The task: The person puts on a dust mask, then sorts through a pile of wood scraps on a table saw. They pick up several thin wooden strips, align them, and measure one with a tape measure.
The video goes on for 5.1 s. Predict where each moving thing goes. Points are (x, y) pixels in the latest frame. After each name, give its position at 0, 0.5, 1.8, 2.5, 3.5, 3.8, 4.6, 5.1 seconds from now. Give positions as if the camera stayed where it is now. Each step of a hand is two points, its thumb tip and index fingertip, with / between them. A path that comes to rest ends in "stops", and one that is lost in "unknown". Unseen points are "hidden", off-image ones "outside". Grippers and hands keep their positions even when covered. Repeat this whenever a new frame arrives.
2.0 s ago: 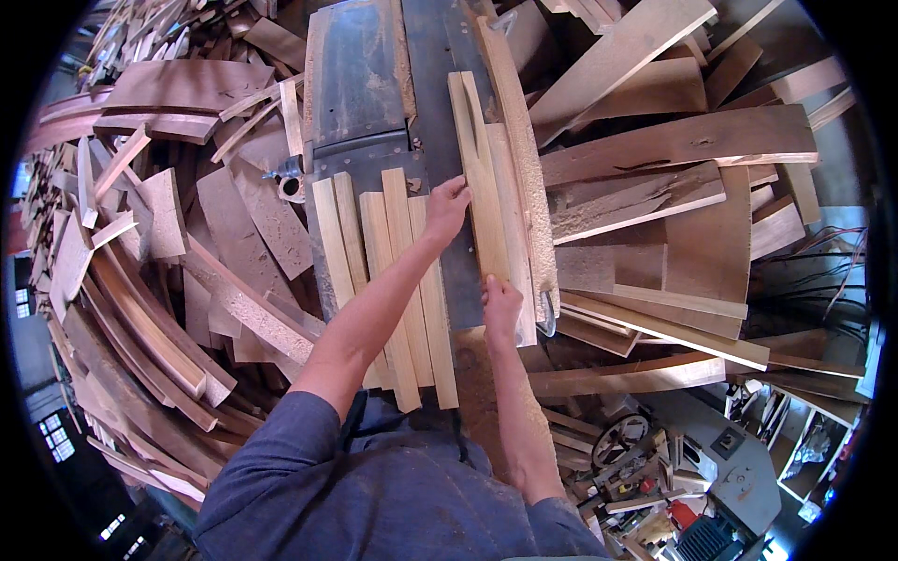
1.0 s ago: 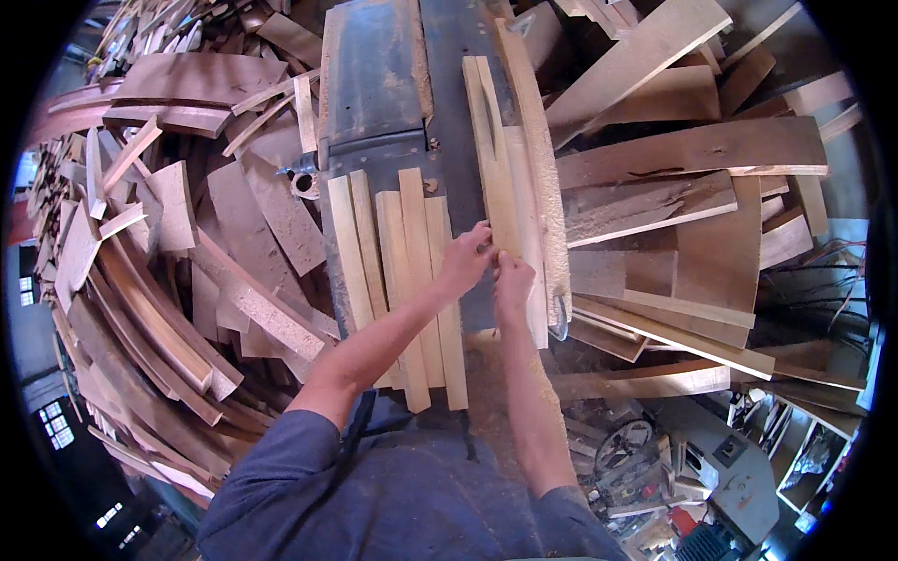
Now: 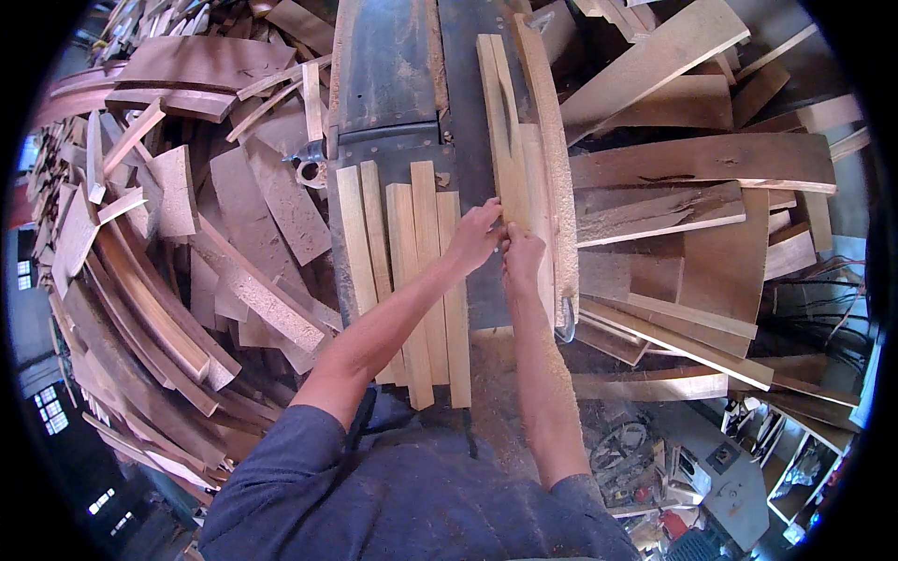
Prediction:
pale sawn wooden strip: (500, 130) (498, 119) (494, 109) (493, 108) (492, 89) (490, 86) (491, 72) (491, 72)
pale sawn wooden strip: (514, 130) (511, 119) (507, 109) (507, 108) (507, 89) (505, 85) (504, 56) (504, 56)
left hand: (503, 228)/(508, 211) (501, 216)/(504, 201) (493, 178)/(489, 184) (495, 180)/(491, 185) (493, 158)/(492, 161) (492, 150)/(489, 157) (279, 245)/(278, 236) (344, 234)/(343, 235)
right hand: (512, 223)/(501, 235) (511, 210)/(500, 221) (506, 195)/(503, 210) (527, 207)/(530, 206) (527, 181)/(528, 179) (525, 175)/(528, 171) (735, 273)/(739, 268) (644, 29)/(653, 29)

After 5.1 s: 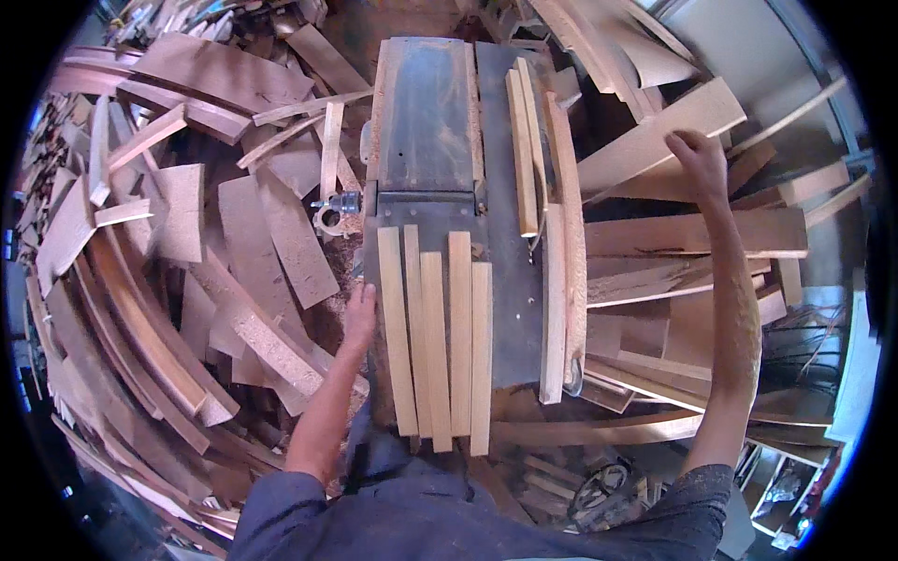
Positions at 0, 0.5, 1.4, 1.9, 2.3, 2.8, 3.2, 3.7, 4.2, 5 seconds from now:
pale sawn wooden strip: (522, 149) (522, 149) outside (401, 325) (462, 397) (502, 373) (489, 356) (465, 338) (462, 323) (461, 301)
pale sawn wooden strip: (535, 133) (535, 133) outside (380, 272) (426, 373) (376, 353) (376, 342) (346, 332) (375, 332) (373, 329)
bunch of pale wooden strips: (435, 339) (435, 339) (435, 339) (435, 339) (435, 339) (435, 339) (429, 340) (402, 329) stops
left hand: (371, 288)/(365, 287) (382, 302)/(368, 297) (377, 269)/(354, 256) (398, 294)/(427, 292) (441, 384)/(438, 369) (391, 374)/(380, 361) (390, 359)/(377, 355) (360, 351)/(353, 347) (386, 360)/(371, 346) (382, 365)/(363, 349)
right hand: (671, 138)/(675, 134) (541, 94)/(558, 97) outside (438, 277)/(455, 253) (468, 457)/(468, 424) (493, 409)/(503, 398) (485, 393)/(493, 381) (460, 373)/(483, 349) (459, 339)/(479, 319) (459, 317)/(461, 295)

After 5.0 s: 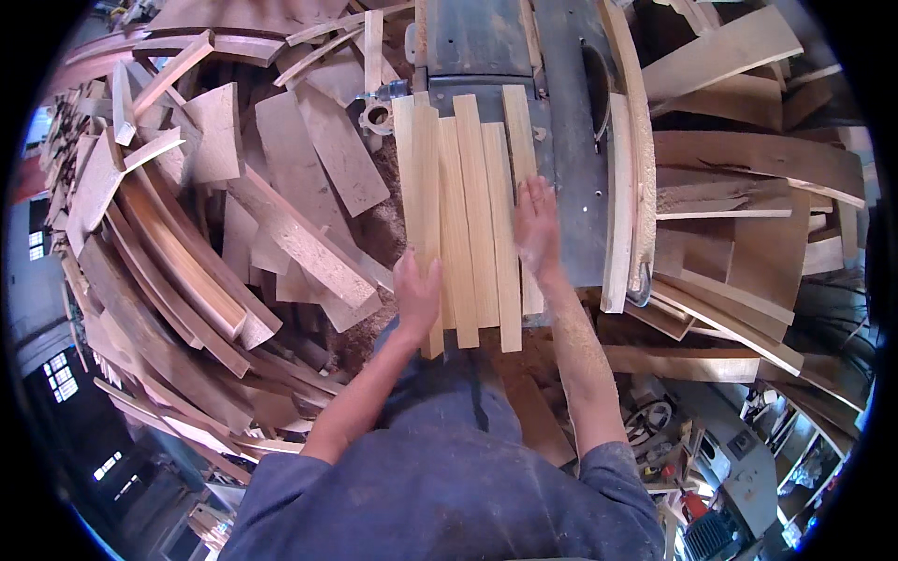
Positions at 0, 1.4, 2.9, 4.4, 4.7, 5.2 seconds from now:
pale sawn wooden strip: (525, 194) (506, 60) (499, 15) (524, 210) (524, 213) (522, 202)
pale sawn wooden strip: (427, 224) (438, 239) (464, 222) (452, 240) stops
left hand: (437, 264)/(415, 247) (442, 286)/(417, 263) (458, 285)/(435, 263) (491, 250)/(478, 215) (521, 244)/(518, 190) (520, 234)/(514, 158)
right hand: (522, 211)/(525, 186) (498, 38)/(497, 26) (488, 2)/outside (525, 215)/(537, 197) (547, 319)/(544, 325) (533, 300)/(521, 314)

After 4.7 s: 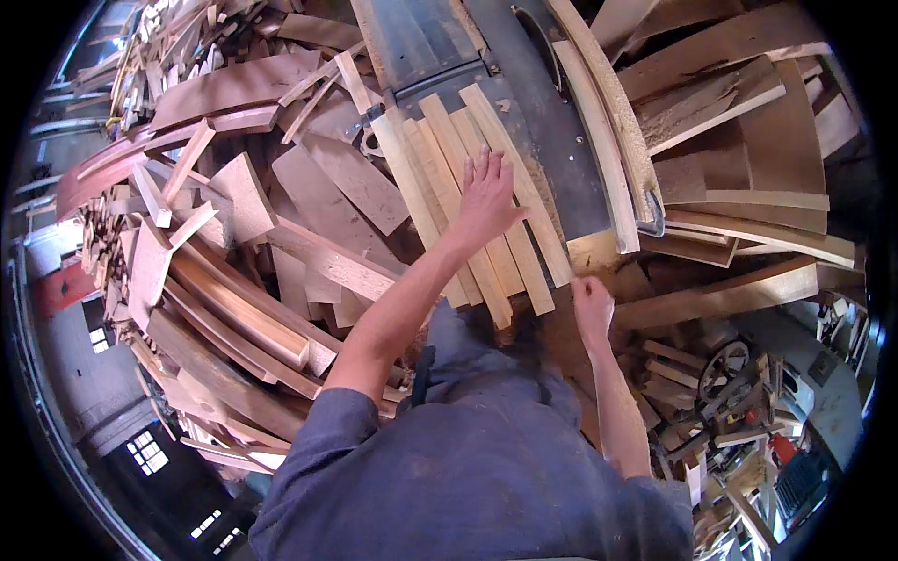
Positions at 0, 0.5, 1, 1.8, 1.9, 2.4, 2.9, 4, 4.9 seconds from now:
pale sawn wooden strip: (519, 180) (518, 171) (496, 138) (461, 77) (457, 72) (446, 56) (441, 45) (433, 132) (523, 258)
left hand: (526, 209)/(506, 161) (525, 201)/(497, 134) (508, 164)/(478, 100) (468, 81)/(441, 41) (468, 65)/(437, 35) (449, 36)/(427, 28) (440, 19)/(426, 12) (415, 96)/(436, 92) (506, 251)/(523, 244)
right hand: (575, 275)/(576, 282) (559, 261)/(553, 278) (542, 225)/(540, 243) (501, 144)/(502, 165) (496, 137)/(498, 157) (483, 112)/(485, 133) (494, 224)/(502, 244) (514, 221)/(521, 204) (619, 245)/(636, 230)

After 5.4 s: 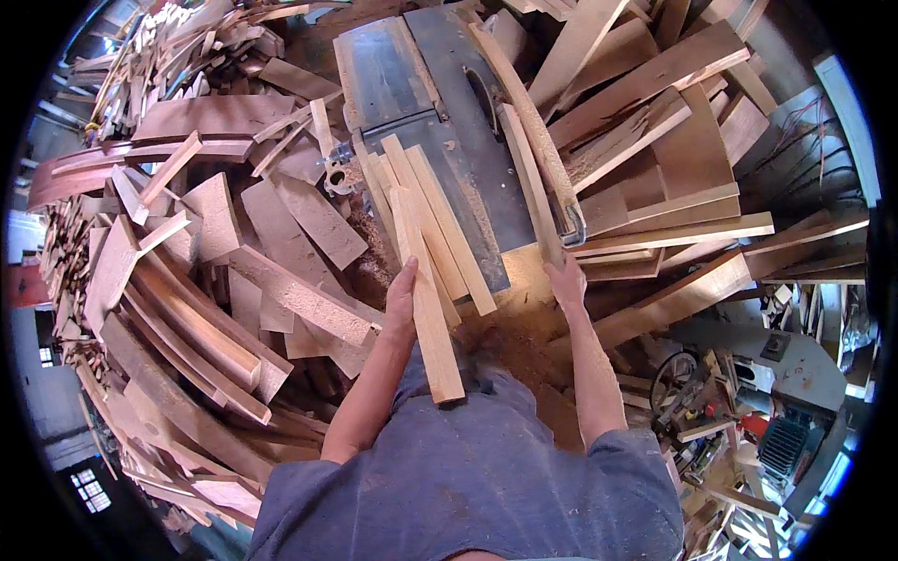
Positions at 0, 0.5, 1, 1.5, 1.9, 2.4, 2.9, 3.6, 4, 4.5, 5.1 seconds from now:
pale sawn wooden strip: (425, 292) (441, 295) (429, 296) (408, 300) (371, 309) (330, 329) (329, 330) (331, 341) (404, 253) (496, 233) (476, 219)
pinkish wooden batten: (532, 185) (539, 255) (539, 268) (684, 255) (719, 205) (697, 157) (692, 150) (666, 150) stops
left hand: (411, 259)/(430, 257) (435, 259)/(444, 265) (409, 260)/(425, 262) (385, 258)/(401, 261) (343, 273)/(358, 277) (304, 297)/(318, 299) (302, 301)/(315, 304) (307, 310)/(318, 312) (377, 237)/(407, 230) (426, 243)/(405, 240) (386, 262)/(385, 266)
right hand: (547, 263)/(561, 249) (559, 329)/(540, 331) (537, 359)/(539, 356) (637, 337)/(636, 338) (742, 264)/(748, 262) (739, 162)/(748, 157) (743, 150)/(748, 139) (711, 136)/(724, 119) (544, 243)/(539, 237) (498, 248)/(504, 219) (482, 241)/(479, 217)

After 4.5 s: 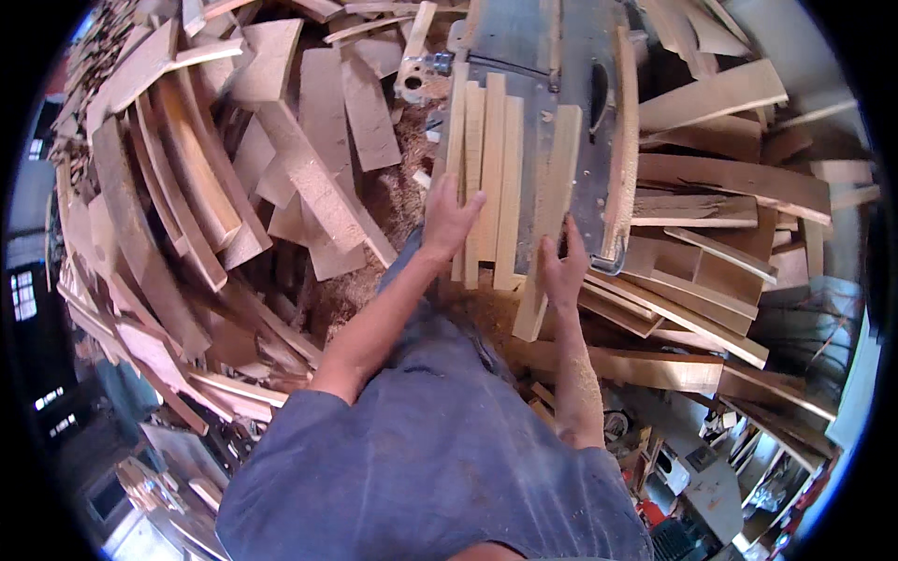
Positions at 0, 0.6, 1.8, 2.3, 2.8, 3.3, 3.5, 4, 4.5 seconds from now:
pale sawn wooden strip: (553, 224) (535, 198) (530, 167) (530, 158) (531, 141) (533, 108) (534, 92) (538, 67) (540, 47)
left hand: (482, 194)/(460, 179) (424, 189)/(418, 191) (429, 160)/(427, 164) (429, 160)/(427, 164) (428, 160)/(426, 164) (427, 162)/(424, 166) (426, 166)/(424, 171) (428, 167)/(425, 172) (428, 170)/(429, 177)
right hand: (547, 239)/(567, 216) (529, 222)/(539, 199) (525, 188)/(531, 171) (526, 175)/(532, 157) (527, 159)/(532, 142) (529, 119)/(534, 105) (531, 98)/(535, 85) (536, 50)/(537, 46) (536, 20)/(538, 16)

